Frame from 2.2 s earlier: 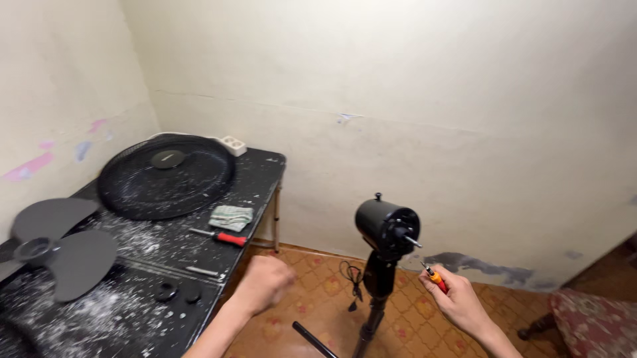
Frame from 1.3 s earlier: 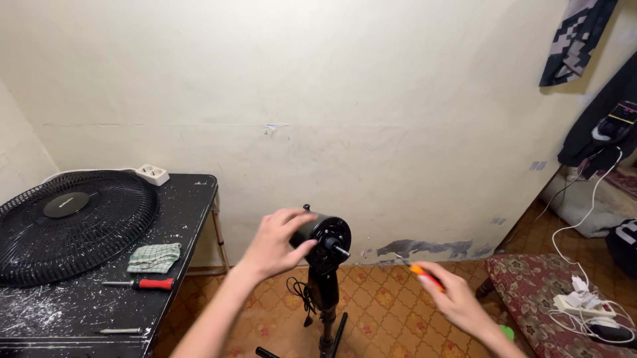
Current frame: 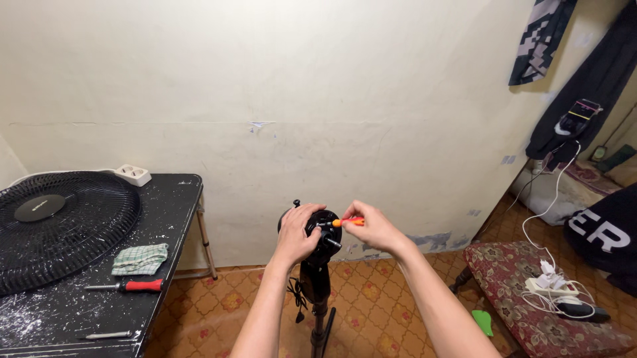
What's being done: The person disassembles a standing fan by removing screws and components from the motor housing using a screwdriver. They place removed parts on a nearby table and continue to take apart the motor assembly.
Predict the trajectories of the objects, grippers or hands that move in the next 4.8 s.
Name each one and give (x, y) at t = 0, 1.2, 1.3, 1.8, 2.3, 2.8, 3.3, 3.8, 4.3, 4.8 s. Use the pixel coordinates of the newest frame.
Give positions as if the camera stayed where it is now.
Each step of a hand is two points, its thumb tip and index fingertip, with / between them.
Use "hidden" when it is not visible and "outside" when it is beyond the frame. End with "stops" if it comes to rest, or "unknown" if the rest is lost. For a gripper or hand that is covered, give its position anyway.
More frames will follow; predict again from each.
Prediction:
red and orange screwdriver: (343, 223) (347, 238) (346, 239) (347, 237) (351, 237) (352, 237) (348, 241) stops
left hand: (318, 229)/(321, 207) (326, 238)/(330, 226) (326, 238)/(331, 226) (324, 236)/(329, 225) (323, 237)/(320, 211) (325, 237)/(320, 216) (325, 237)/(319, 217) (327, 236)/(322, 216) (328, 237)/(320, 216) (325, 241)/(317, 212)
right hand: (345, 225)/(349, 223) (352, 239)/(366, 236) (350, 244)/(363, 239) (361, 247)/(365, 231) (370, 247)/(371, 231) (375, 239)/(368, 230) (366, 254)/(365, 240) (356, 235)/(354, 233) (344, 241)/(352, 236) (344, 244)/(350, 235)

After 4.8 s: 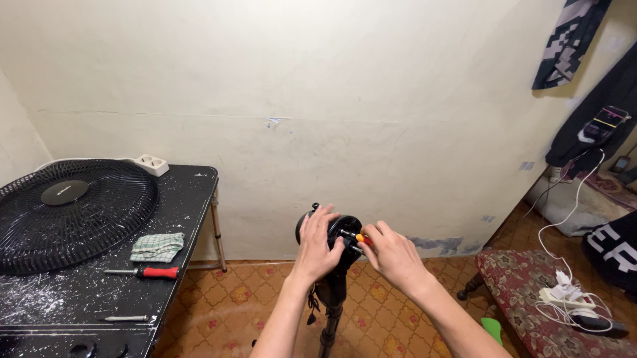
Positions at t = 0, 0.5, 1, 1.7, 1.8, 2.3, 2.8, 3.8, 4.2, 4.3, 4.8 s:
red and orange screwdriver: (363, 240) (359, 232) (359, 232) (354, 235) (354, 232) (353, 232) (357, 234) (354, 232) (347, 233) (349, 234) (360, 230)
left hand: (340, 239)/(333, 211) (322, 282)/(303, 255) (338, 273)/(319, 256) (329, 239)/(324, 208) (330, 235)/(327, 207) (331, 237)/(337, 218) (333, 235)/(326, 214) (333, 235)/(327, 214) (333, 234)/(331, 212) (332, 233)/(334, 217) (333, 238)/(337, 221)
right hand: (360, 243)/(366, 235) (358, 237)/(361, 229) (358, 236)/(360, 229) (355, 236)/(360, 236) (355, 235)/(361, 234) (352, 229)/(362, 231) (349, 237)/(360, 234) (351, 239)/(357, 229) (346, 239)/(349, 229) (349, 234)/(350, 225) (377, 218)/(381, 219)

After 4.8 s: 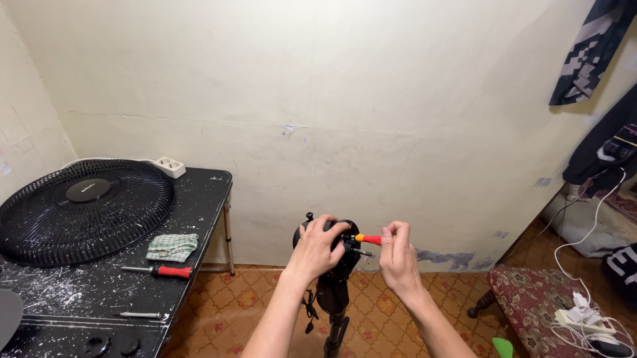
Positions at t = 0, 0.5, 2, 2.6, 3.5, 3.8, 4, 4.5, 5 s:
red and orange screwdriver: (368, 239) (372, 242) (368, 243) (370, 243) (393, 254) (380, 262) (383, 264) (386, 272) (393, 267)
small silver screw: hidden hidden hidden hidden (340, 223) (356, 244) (361, 251) (361, 265) (362, 280)
left hand: (341, 245)/(346, 228) (340, 244)/(345, 231) (338, 241)/(340, 232) (337, 237)/(341, 229) (336, 220)/(339, 225) (352, 246)/(356, 252) (356, 252)/(360, 256) (325, 241)/(370, 225) (325, 245)/(368, 227)
right hand: (385, 228)/(390, 229) (385, 249)/(391, 233) (381, 251)/(387, 235) (383, 252)/(387, 239) (380, 246)/(383, 240) (363, 256)/(364, 246) (368, 256)/(368, 250) (369, 273)/(367, 268) (377, 264)/(370, 258)

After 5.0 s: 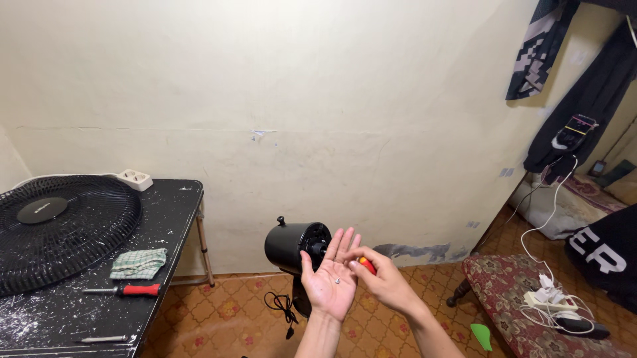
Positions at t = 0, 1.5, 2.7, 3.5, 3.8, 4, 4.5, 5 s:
red and orange screwdriver: (367, 266) (371, 288) (306, 302) (245, 316) (224, 326) (217, 329) (221, 328) (247, 320)
small silver screw: (337, 281) (330, 274) (282, 305) hidden hidden hidden hidden outside
left hand: (299, 249)/(342, 228) (286, 247)/(334, 224) (275, 305)/(281, 299) outside outside outside outside outside
right hand: (351, 264)/(345, 259) (348, 284)/(349, 273) (285, 305)/(283, 300) (225, 319)/(223, 316) (204, 330)/(202, 327) (196, 335)/(194, 331) (202, 333)/(199, 331) (230, 325)/(228, 321)

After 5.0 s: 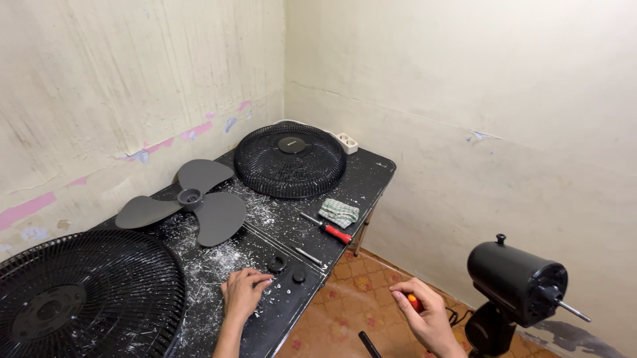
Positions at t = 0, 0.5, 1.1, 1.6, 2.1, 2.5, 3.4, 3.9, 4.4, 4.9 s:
red and orange screwdriver: (413, 301) (464, 303) (597, 347) outside outside (557, 329) (533, 306) (543, 301) (550, 299) (547, 293)
black standing fan with bare motor housing: (517, 281) (517, 281) (517, 281) (517, 281) (517, 281) (501, 268) (500, 266) (497, 268) (492, 269) (489, 266)
left hand: (269, 283)/(270, 280) (257, 275)/(258, 268) (338, 255)/(335, 254) outside/(566, 349) (567, 321)/(570, 304) (506, 278)/(497, 232) (501, 268)/(504, 247) (506, 271)/(508, 256) (503, 272)/(503, 253) (493, 258)/(492, 234)
right hand: (397, 296)/(396, 292) (448, 293)/(448, 302) outside/(625, 338) outside outside/(559, 343) (568, 333)/(555, 320) (538, 306)/(527, 301) (538, 298)/(541, 307) (560, 293)/(569, 292) (554, 304)/(567, 289)

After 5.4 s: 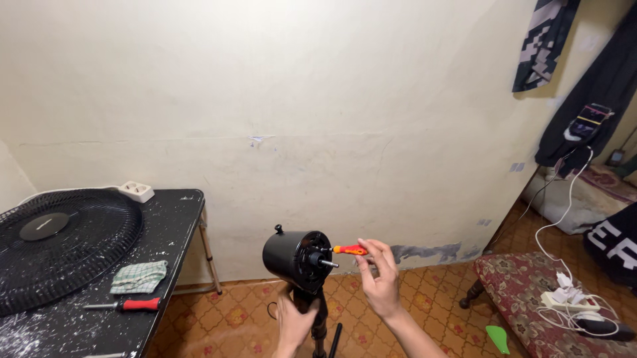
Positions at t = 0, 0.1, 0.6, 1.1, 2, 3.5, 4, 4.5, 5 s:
red and orange screwdriver: (345, 250) (346, 251) (353, 257) (346, 259) (355, 263) (350, 268) (350, 262) (354, 260) (348, 259)
black standing fan with bare motor housing: (298, 259) (298, 259) (310, 256) (306, 251) stops
left hand: (314, 302)/(290, 286) (322, 300)/(302, 288) (324, 302)/(312, 284) (313, 300)/(303, 279) (346, 261)/(358, 260) (341, 269)/(351, 261) (345, 264)/(351, 252) (348, 264)/(357, 253) (328, 260)/(336, 252)
right hand: (359, 258)/(359, 240) (359, 260)/(360, 241) (365, 266)/(366, 251) (357, 270)/(356, 254) (369, 280)/(371, 263) (361, 284)/(364, 271) (363, 275)/(366, 262) (361, 270)/(365, 255) (359, 271)/(358, 257)

